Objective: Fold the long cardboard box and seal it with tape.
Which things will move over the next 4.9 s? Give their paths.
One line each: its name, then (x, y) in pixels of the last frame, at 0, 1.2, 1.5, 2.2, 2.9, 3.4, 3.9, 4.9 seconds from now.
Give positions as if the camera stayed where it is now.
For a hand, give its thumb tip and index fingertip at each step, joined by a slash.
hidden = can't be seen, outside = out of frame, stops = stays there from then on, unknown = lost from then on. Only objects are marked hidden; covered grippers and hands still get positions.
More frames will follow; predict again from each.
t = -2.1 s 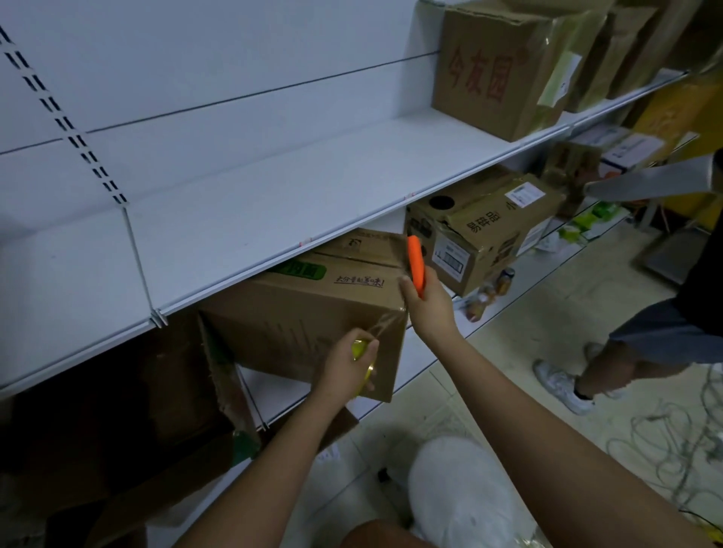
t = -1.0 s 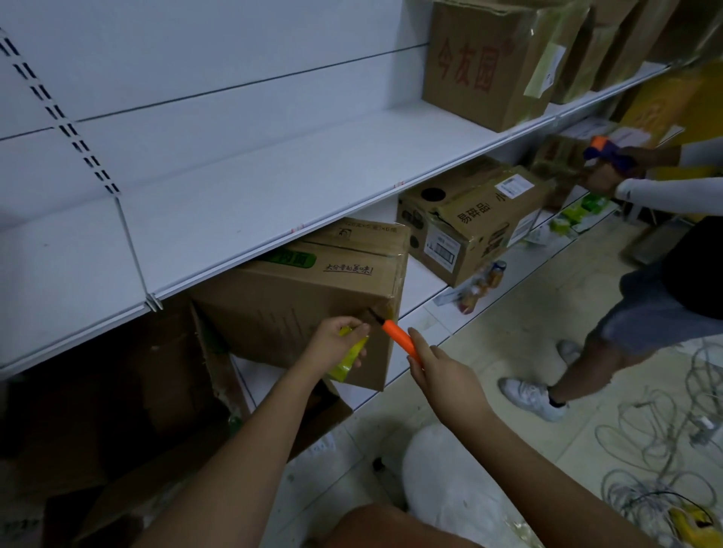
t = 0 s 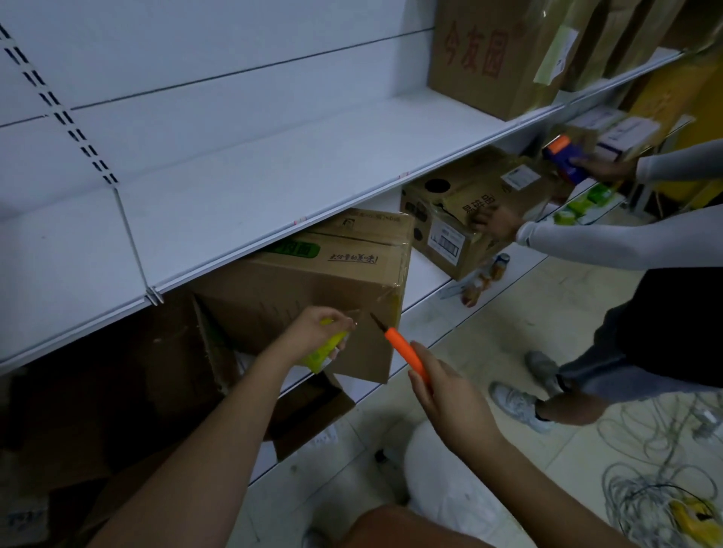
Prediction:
long brown noodle carton with green labels: (310, 289) (314, 298) (324, 289) (327, 301) (311, 313) (327, 319) stops
yellow tape roll: (325, 348) (233, 353) (233, 334) (165, 390) (187, 336) (250, 365) (226, 360) (243, 384)
orange utility knife: (404, 350) (273, 199) stops
left hand: (351, 321)/(351, 330) (232, 315)/(249, 319) (230, 300)/(244, 300) (148, 351)/(159, 349) (169, 315)/(182, 305) (241, 330)/(256, 325) (228, 308)/(248, 321) (274, 366)/(267, 317)
right hand: (407, 373)/(409, 338) (391, 293)/(390, 256) (410, 263)/(408, 240) (398, 235)/(444, 218) (349, 248)/(365, 234) (341, 261)/(339, 245) (341, 236)/(343, 253) (416, 266)/(414, 274)

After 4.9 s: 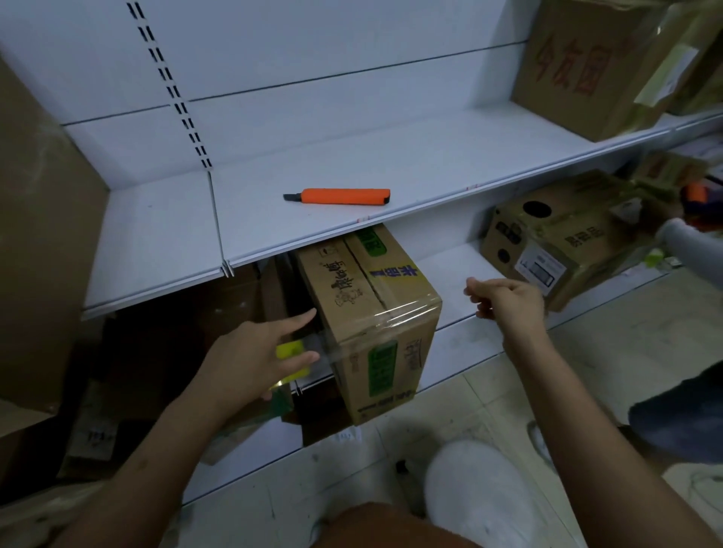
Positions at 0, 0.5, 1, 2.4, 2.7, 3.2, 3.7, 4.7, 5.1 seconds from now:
long brown noodle carton with green labels: (371, 316) (371, 316) (369, 313) (350, 316) (350, 316) (354, 311) (367, 292) (384, 297) (384, 297)
yellow tape roll: (289, 362) (310, 352) (319, 351) (321, 354) (318, 356) (335, 355) (377, 362) (363, 359) (332, 346)
orange utility knife: (341, 197) (341, 197) (341, 197) (341, 197) (341, 197) (355, 225) (416, 270) (405, 363) (411, 385)
left hand: (319, 351)/(319, 304) (331, 345)/(329, 291) (339, 347)/(339, 293) (340, 345)/(338, 293) (340, 347)/(336, 297) (361, 344)/(348, 295) (389, 362)/(374, 318) (390, 346)/(390, 350) (358, 333)/(357, 337)
right hand: (470, 279)/(467, 288) (426, 301)/(447, 301) (443, 295)/(430, 293) (346, 348)/(354, 341) (338, 257)/(339, 251) (363, 245)/(374, 247) (422, 302)/(429, 279) (423, 426)/(415, 354) (424, 428)/(425, 369)

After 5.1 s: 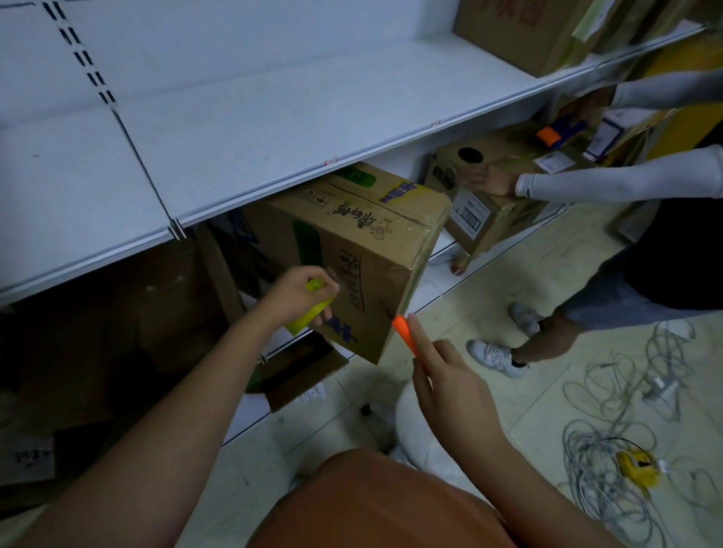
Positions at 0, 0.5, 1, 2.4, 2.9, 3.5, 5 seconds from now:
yellow tape roll: (310, 305) (328, 309) (331, 309) (392, 137) (467, 165) (461, 167) (427, 166)
orange utility knife: (402, 330) (403, 262) (397, 256) (403, 88) (418, 97) stops
left hand: (336, 288)/(335, 293) (351, 284)/(350, 291) (350, 278)/(351, 286) (395, 101)/(400, 88) (462, 131)/(466, 123) (449, 130)/(446, 127) (362, 232)/(329, 233)
right hand: (420, 368)/(418, 312) (393, 278)/(410, 267) (389, 267)/(414, 262) (405, 78)/(411, 77) (447, 113)/(444, 114) (436, 113)/(433, 113) (436, 206)/(447, 233)

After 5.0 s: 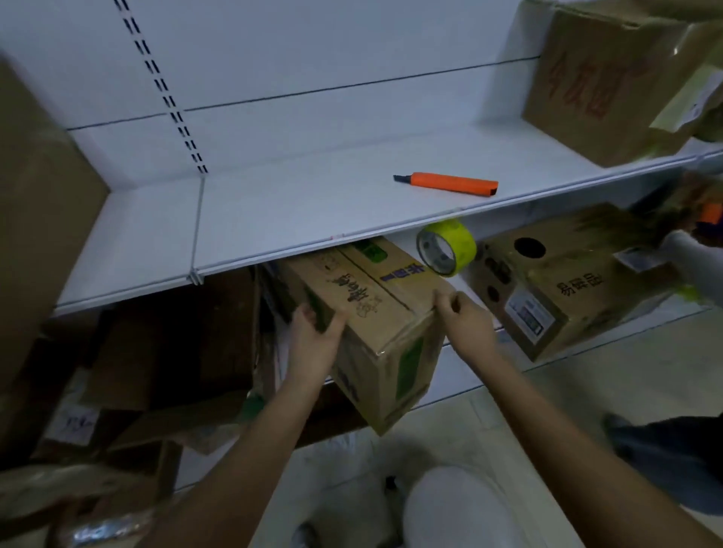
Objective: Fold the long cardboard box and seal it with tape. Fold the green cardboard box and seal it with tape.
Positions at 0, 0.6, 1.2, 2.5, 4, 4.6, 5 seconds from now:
long brown noodle carton with green labels: (367, 316) (361, 366) outside (199, 76) (210, 203) (191, 225) (191, 225)
left hand: (345, 305)/(323, 300) (350, 414)/(311, 372) outside unknown
right hand: (439, 291)/(448, 320) (419, 366)/(408, 358) outside unknown

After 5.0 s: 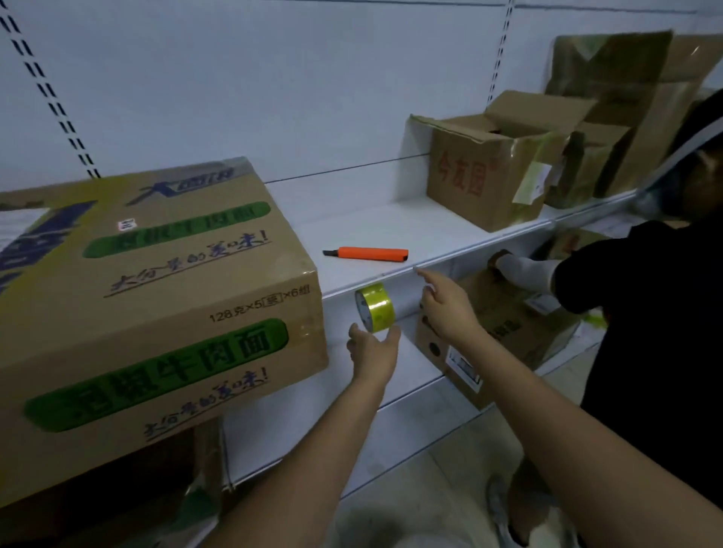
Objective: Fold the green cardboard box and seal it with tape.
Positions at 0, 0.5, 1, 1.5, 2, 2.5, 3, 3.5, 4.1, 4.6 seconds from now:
yellow tape roll: (375, 307) (395, 316) (405, 337) (320, 449) outside outside outside outside outside outside
orange utility knife: (369, 254) (369, 254) (369, 254) (365, 312) (254, 448) (223, 487) (204, 502) (117, 504) (158, 470) (176, 497)
green and brown cardboard box: (141, 497) (141, 497) (141, 497) (141, 497) (141, 497) (141, 497) (141, 497) (141, 497) (150, 464) (171, 473)
left hand: (394, 323)/(357, 323) (381, 285)/(385, 289) (391, 308)/(395, 312) (322, 411)/(327, 420) (164, 530)/(172, 535) outside outside outside outside outside
right hand: (428, 288)/(419, 268) (428, 287)/(417, 254) (395, 243)/(400, 225) (370, 328)/(377, 322) (263, 458)/(273, 449) (239, 492)/(238, 480) (214, 506)/(212, 501) (118, 517)/(136, 493) (176, 478)/(163, 475) (209, 495)/(181, 494)

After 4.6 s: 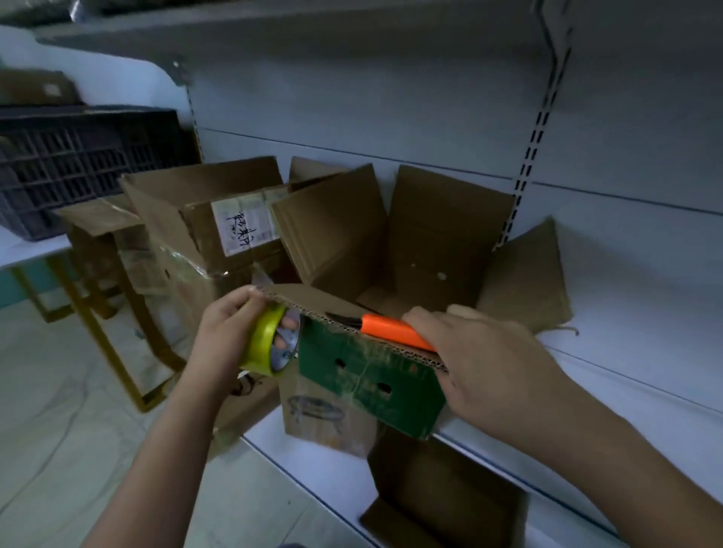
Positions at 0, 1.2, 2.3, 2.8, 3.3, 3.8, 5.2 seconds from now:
yellow tape roll: (271, 338) (469, 359) (367, 351) (385, 313) (472, 276) (480, 295) (647, 318)
orange utility knife: (393, 331) outside (443, 244) (493, 259) outside (701, 369) outside
green and brown cardboard box: (407, 305) (543, 382) (524, 375) (519, 371) (558, 379) (543, 395) (581, 402)
left hand: (268, 292)/(280, 305) (479, 319)/(485, 314) (385, 337)/(396, 325) (409, 303)/(419, 293) (526, 285)/(523, 232) (538, 299)/(528, 262) (678, 342)/(677, 329)
right hand: (424, 383)/(402, 334) outside (442, 250)/(442, 181) (472, 273)/(488, 287) outside (638, 350)/(621, 356) (689, 334)/(692, 308)

